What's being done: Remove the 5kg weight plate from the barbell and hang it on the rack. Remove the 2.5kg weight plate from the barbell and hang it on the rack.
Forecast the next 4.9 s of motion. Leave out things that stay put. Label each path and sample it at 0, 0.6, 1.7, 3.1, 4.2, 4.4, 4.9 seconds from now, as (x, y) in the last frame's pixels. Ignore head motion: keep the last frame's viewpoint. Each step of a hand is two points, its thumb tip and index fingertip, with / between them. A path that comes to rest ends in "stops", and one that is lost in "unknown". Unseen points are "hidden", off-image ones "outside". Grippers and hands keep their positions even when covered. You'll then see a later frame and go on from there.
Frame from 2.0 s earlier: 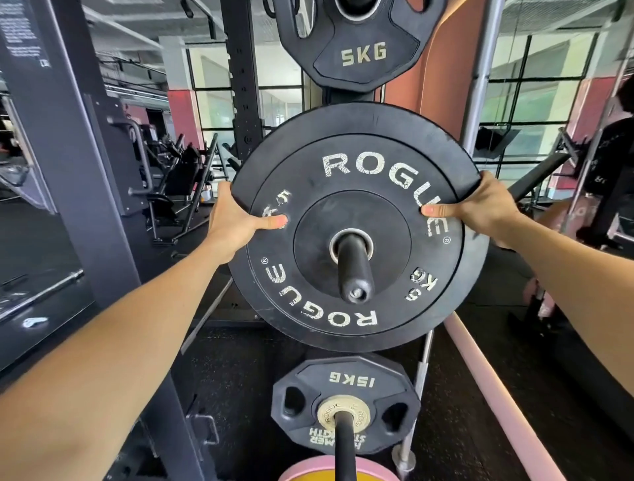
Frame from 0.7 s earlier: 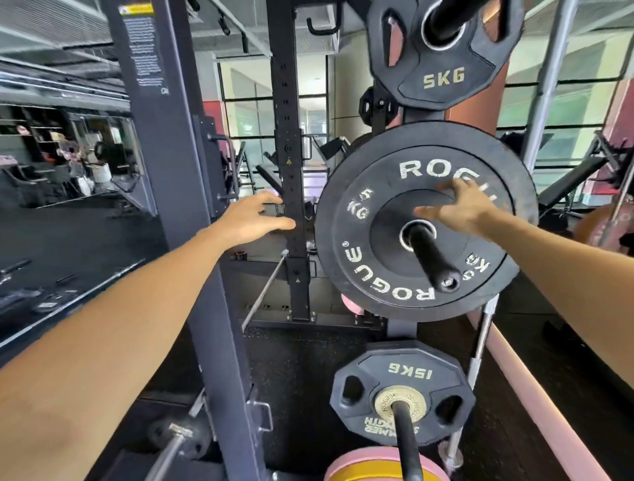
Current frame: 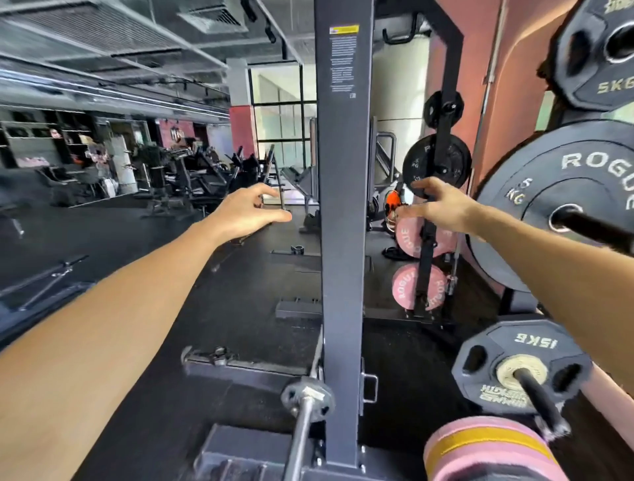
black Hammer Strength 2.5kg plate: (308, 400) (308, 400) (308, 400) (307, 398) outside outside outside
left hand: (292, 212)/(282, 195) (282, 214)/(275, 198) (275, 392)/(270, 373) (284, 397)/(286, 375) outside/(258, 462) outside outside
right hand: (395, 212)/(409, 188) (344, 217)/(357, 202) (322, 397)/(335, 373) (328, 401)/(333, 394) outside outside outside

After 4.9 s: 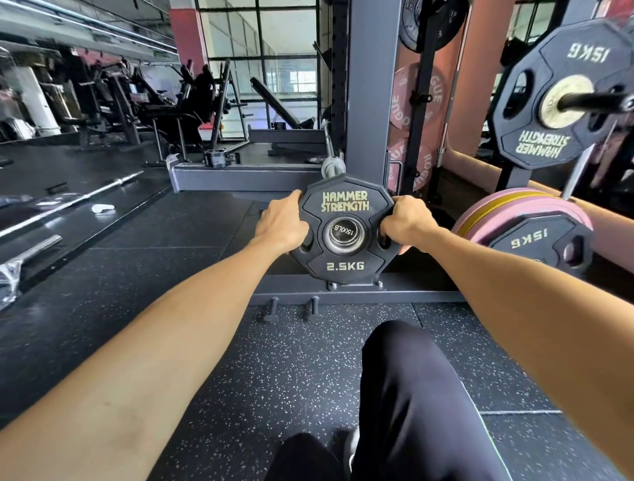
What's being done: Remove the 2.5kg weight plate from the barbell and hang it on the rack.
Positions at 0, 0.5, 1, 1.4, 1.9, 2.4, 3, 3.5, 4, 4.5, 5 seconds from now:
black Hammer Strength 2.5kg plate: (345, 231) (348, 153) outside outside outside outside outside outside outside outside outside
left hand: (292, 223)/(299, 195) (293, 141)/(301, 131) outside outside outside outside outside outside outside outside outside
right hand: (390, 227)/(380, 222) (397, 150)/(398, 157) outside outside outside outside outside outside outside outside outside

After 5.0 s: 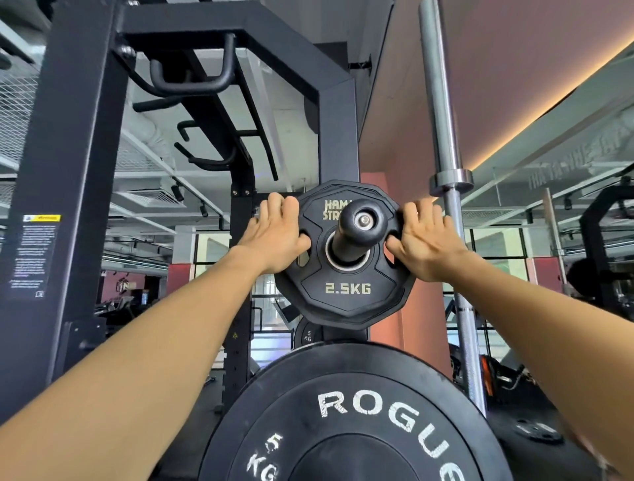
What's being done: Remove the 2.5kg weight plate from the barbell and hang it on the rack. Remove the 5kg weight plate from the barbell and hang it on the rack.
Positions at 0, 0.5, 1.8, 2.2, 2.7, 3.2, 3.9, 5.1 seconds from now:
black Rogue 5kg bumper plate: (353, 456) (353, 456) outside outside outside hidden hidden hidden
left hand: (301, 232)/(291, 219) (307, 301)/(288, 260) outside/(213, 451) outside outside unknown
right hand: (390, 234)/(407, 220) (387, 296)/(417, 256) outside/(485, 433) outside/(527, 466) outside unknown

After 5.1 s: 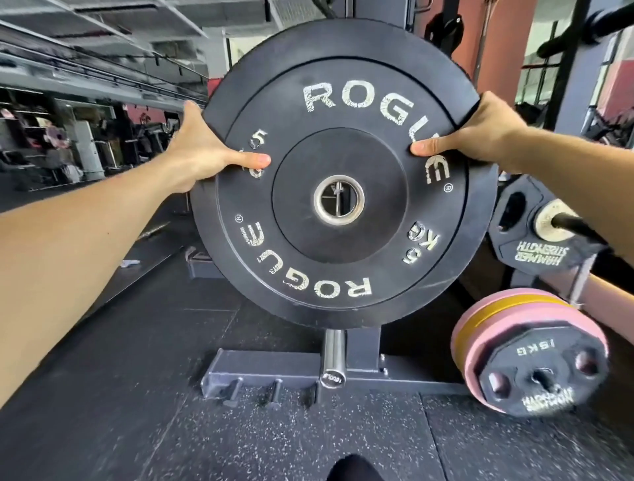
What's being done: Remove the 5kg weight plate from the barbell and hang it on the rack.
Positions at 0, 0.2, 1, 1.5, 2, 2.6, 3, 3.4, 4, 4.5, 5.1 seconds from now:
black Rogue 5kg bumper plate: (340, 191) (338, 243) (335, 351) (338, 354) (338, 334) (339, 293) (339, 278) (339, 268) (339, 268) (345, 269) (345, 269)
left hand: (271, 158)/(218, 122) (266, 233)/(216, 191) (266, 354)/(228, 316) (276, 356)/(239, 317) (284, 339)/(249, 304) (295, 293)/(268, 270) (300, 275)/(274, 253) (303, 265)/(281, 246) (300, 261)/(275, 244) (233, 281)/(218, 262) (200, 268)/(188, 253)
right hand: (406, 148)/(438, 116) (398, 229)/(429, 183) (383, 344)/(420, 306) (385, 354)/(420, 312) (382, 336)/(416, 302) (371, 286)/(399, 265) (368, 269)/(391, 251) (365, 259)/(388, 242) (366, 261)/(399, 236) (296, 276)/(316, 246) (238, 247)/(251, 229)

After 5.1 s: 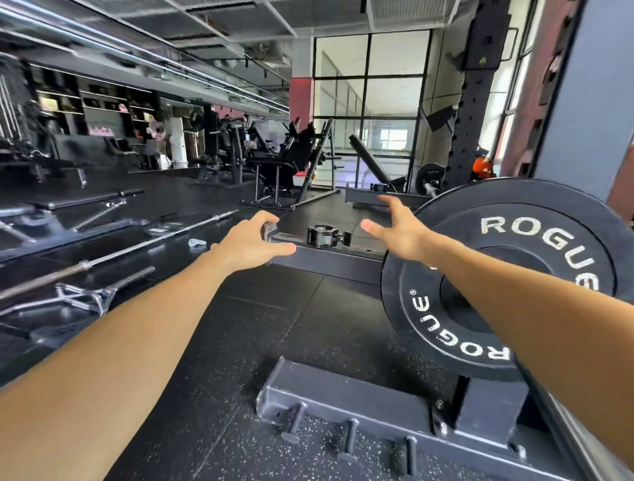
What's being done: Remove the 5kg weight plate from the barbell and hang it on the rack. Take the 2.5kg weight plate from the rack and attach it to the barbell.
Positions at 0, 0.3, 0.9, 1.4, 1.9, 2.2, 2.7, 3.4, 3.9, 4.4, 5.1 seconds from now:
left hand: (300, 244)/(282, 220) (314, 227)/(307, 216) (320, 232)/(312, 217) (327, 143)/(312, 140) outside outside unknown
right hand: (361, 219)/(379, 196) (356, 219)/(366, 210) (349, 228)/(356, 224) (353, 136)/(355, 134) outside outside unknown

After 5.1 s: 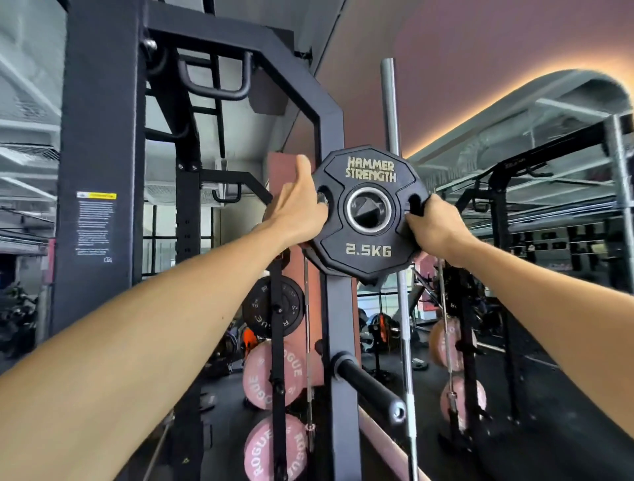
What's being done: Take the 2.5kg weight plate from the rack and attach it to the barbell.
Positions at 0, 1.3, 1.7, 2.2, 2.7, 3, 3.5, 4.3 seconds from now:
black Hammer Strength 2.5kg plate: (369, 211) outside outside outside hidden hidden hidden hidden
left hand: (312, 203)/(308, 166) outside outside outside unknown
right hand: (411, 214)/(413, 220) (15, 363)/(34, 374) outside outside unknown

